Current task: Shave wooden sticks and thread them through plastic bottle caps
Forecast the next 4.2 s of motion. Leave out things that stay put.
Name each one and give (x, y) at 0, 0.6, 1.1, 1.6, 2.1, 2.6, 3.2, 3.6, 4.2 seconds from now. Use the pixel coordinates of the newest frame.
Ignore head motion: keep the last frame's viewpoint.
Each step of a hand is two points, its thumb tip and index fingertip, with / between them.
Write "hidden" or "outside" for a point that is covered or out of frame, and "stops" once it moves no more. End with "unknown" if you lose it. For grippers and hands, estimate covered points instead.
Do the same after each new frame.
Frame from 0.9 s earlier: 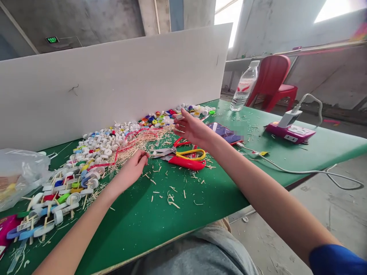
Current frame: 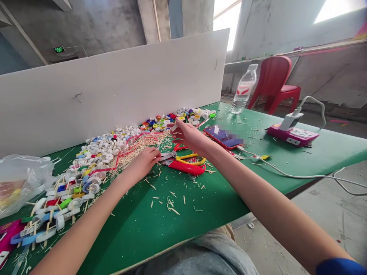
white plastic bottle cap: (174, 127) (172, 127) (184, 117) (187, 113) (190, 112) (196, 108) (199, 107) (198, 107) (196, 109)
red utility knife: (185, 167) (185, 167) (185, 167) (185, 143) (170, 132) (191, 141) hidden hidden hidden
left hand: (161, 157)/(162, 160) (130, 146)/(135, 145) (175, 167)/(174, 154) (186, 147)/(186, 145) (172, 136)/(172, 131) (190, 140)/(188, 137) (189, 141)/(184, 134) (190, 140)/(185, 135) (187, 140)/(185, 135)
right hand: (173, 117)/(168, 126) (173, 124)/(170, 126) (185, 113)/(185, 116) (188, 110)/(188, 112) (191, 109)/(191, 112) (199, 104)/(199, 108) (202, 102)/(201, 108) (200, 103)/(199, 108) (197, 104)/(197, 109)

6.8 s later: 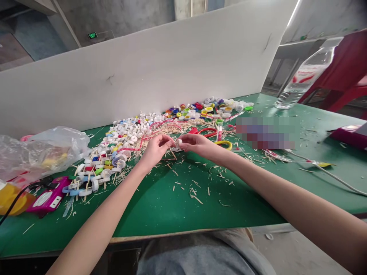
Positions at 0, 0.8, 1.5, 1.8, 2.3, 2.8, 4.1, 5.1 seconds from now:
white plastic bottle cap: (178, 143) (184, 147) (185, 153) stops
left hand: (175, 141)/(173, 143) (178, 143)/(179, 150) (183, 149)/(180, 157) (182, 148)/(184, 156) (182, 149)/(185, 155) (181, 149)/(185, 154) (181, 149)/(183, 153) (180, 151)/(182, 158)
right hand: (178, 144)/(176, 142) (181, 152)/(179, 145) (181, 134)/(183, 147) (181, 137)/(182, 148) (180, 137)/(181, 147) (180, 137)/(179, 147) (178, 143)/(175, 146) (178, 140)/(176, 147)

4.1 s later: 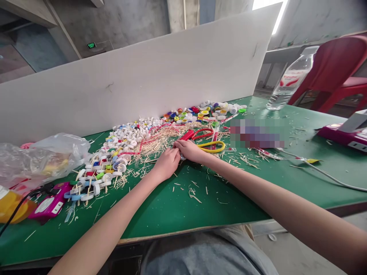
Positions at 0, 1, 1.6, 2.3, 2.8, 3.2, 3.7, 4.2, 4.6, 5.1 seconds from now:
white plastic bottle cap: (182, 157) (182, 156) (173, 146) (172, 144) (166, 139) (131, 139) (131, 145) (131, 145) hidden hidden
thin wooden stick: hidden hidden (171, 154) (167, 149) (163, 139) hidden hidden hidden hidden hidden
left hand: (179, 152)/(181, 155) (178, 153)/(180, 160) (169, 144)/(174, 150) (161, 137)/(163, 145) (161, 136)/(162, 139) (132, 137)/(133, 139) (130, 144)/(130, 147) (130, 144)/(129, 147) (132, 140)/(132, 142) (170, 151)/(170, 151)
right hand: (176, 146)/(173, 149) (176, 143)/(174, 150) (176, 143)/(176, 148) (174, 143)/(175, 147) (175, 141)/(175, 144) (174, 146)/(173, 148) (174, 146)/(173, 150) (174, 147)/(173, 151) (177, 144)/(176, 148) (189, 147)/(189, 142)

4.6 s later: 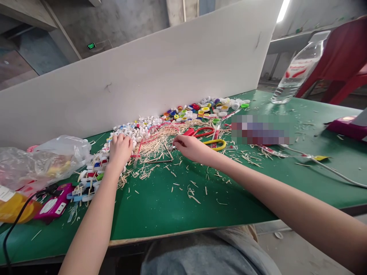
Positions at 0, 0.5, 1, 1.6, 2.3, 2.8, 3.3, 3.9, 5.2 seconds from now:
red utility knife: (189, 133) (184, 138) (180, 141) (180, 142) (179, 137) (183, 126) (182, 129) (180, 138) (177, 142)
thin wooden stick: hidden hidden hidden hidden (159, 138) (155, 138) (159, 145) (166, 143) (170, 146)
left hand: (131, 140)/(131, 142) (168, 150)/(169, 150) (170, 154)/(167, 157) (161, 148)/(164, 147) (162, 143)/(161, 142) (161, 141)/(159, 139) (160, 139)/(163, 140) (168, 145)/(167, 143) (180, 146)/(174, 148)
right hand: (175, 143)/(174, 147) (188, 146)/(189, 140) (182, 143)/(181, 138) (182, 144)/(178, 140) (180, 140)/(176, 134) (184, 129)/(180, 127) (183, 132)/(181, 129) (181, 140)/(180, 139) (178, 145)/(180, 142)

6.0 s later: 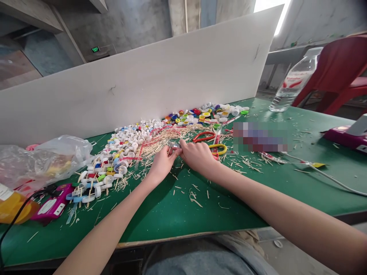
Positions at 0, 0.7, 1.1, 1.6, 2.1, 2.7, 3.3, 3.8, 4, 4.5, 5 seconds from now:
left hand: (183, 148)/(171, 157) (182, 148)/(178, 151) (184, 150)/(176, 154) (183, 149)/(174, 157) (175, 143)/(174, 153) (180, 145)/(174, 152) (180, 143)/(174, 153) (180, 145)/(174, 156) (181, 144)/(177, 153) (186, 149)/(178, 153) (185, 150)/(172, 157)

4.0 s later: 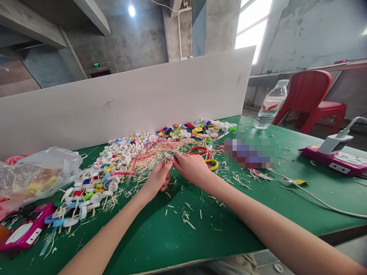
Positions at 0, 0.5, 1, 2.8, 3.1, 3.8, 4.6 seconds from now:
red utility knife: (172, 157) (171, 161) (174, 160) (171, 165) (172, 163) stops
thin wooden stick: (168, 159) (167, 164) (167, 162) hidden hidden (165, 167) (167, 167)
left hand: (173, 159)/(169, 169) (178, 165)/(171, 168) (177, 165)/(165, 172) unknown
right hand: (170, 158)/(177, 159) (171, 165)/(176, 164) (171, 159)/(180, 162) (171, 168)/(175, 168) (172, 166)/(176, 166) (172, 166)/(176, 166) (176, 167)/(179, 167)

